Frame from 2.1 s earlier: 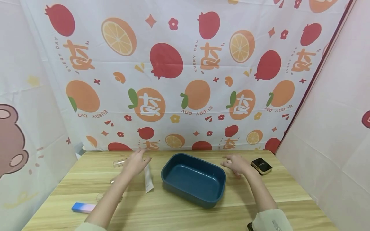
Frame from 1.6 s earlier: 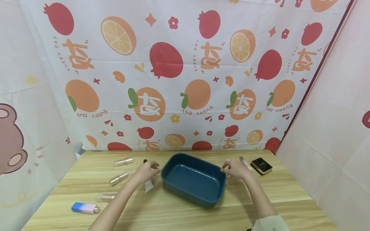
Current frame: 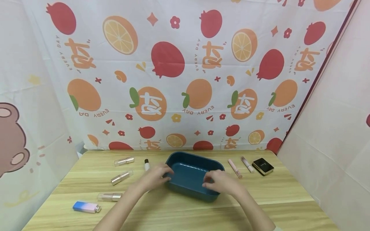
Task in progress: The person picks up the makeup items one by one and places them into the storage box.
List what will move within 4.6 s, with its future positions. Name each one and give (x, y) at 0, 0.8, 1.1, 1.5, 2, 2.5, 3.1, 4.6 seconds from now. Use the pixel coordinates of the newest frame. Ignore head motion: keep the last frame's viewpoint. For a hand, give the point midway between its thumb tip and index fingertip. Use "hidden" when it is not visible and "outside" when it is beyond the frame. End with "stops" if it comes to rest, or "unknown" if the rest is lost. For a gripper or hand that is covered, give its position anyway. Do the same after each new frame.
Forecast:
dark teal storage box: (194, 175) (194, 172) (192, 170) (193, 169) stops
left hand: (162, 178) (163, 182) (164, 182) (164, 182) (165, 181) (167, 181) (168, 180) (156, 163)
right hand: (194, 185) (193, 191) (195, 187) (197, 186) (198, 183) (199, 180) (199, 179) (200, 175)

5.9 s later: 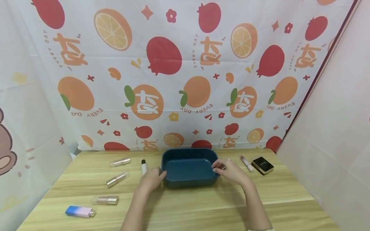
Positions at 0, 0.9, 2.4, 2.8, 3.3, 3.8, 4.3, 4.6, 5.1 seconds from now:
right hand: (203, 170) (224, 152) (224, 162) (223, 164) (223, 168) (223, 168) (222, 167) (220, 163) (218, 163)

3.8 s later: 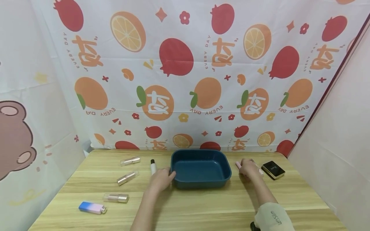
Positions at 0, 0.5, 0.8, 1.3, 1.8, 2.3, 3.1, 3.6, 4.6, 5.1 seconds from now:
slim pink makeup tube: (241, 169) (241, 168) (241, 167) (240, 165) (239, 164) (238, 163) (235, 159) (233, 159) (227, 158) (223, 157)
right hand: (233, 171) (232, 169) (229, 165) (228, 165) (227, 166) (228, 164) (225, 160) (222, 160) (218, 161) (214, 160)

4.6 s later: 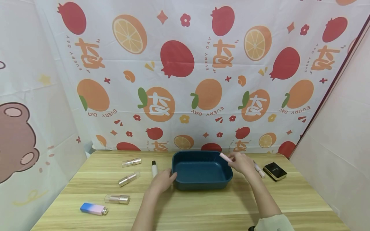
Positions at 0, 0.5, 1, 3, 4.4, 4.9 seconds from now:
slim pink makeup tube: (228, 159) (224, 158) (222, 159) (212, 167) (211, 175) (211, 177)
right hand: (219, 162) (215, 161) (213, 162) (202, 168) (202, 176) (202, 177)

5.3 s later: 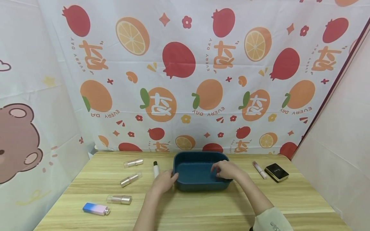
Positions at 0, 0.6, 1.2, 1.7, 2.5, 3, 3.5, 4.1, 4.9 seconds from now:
right hand: (204, 175) (204, 174) (208, 171) (211, 168) (221, 163) (227, 163) (235, 162) (240, 163) (246, 167)

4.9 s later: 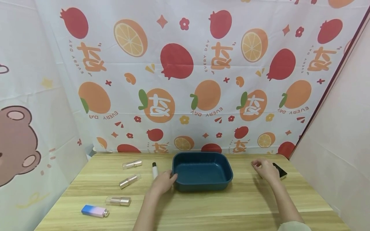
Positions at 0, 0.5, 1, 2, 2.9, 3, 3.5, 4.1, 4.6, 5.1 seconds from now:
mauve lip gloss with pale cap: (258, 170) (258, 170) (258, 170) (257, 168) (256, 167) (256, 167) (255, 168) (255, 168) (255, 167) (251, 165)

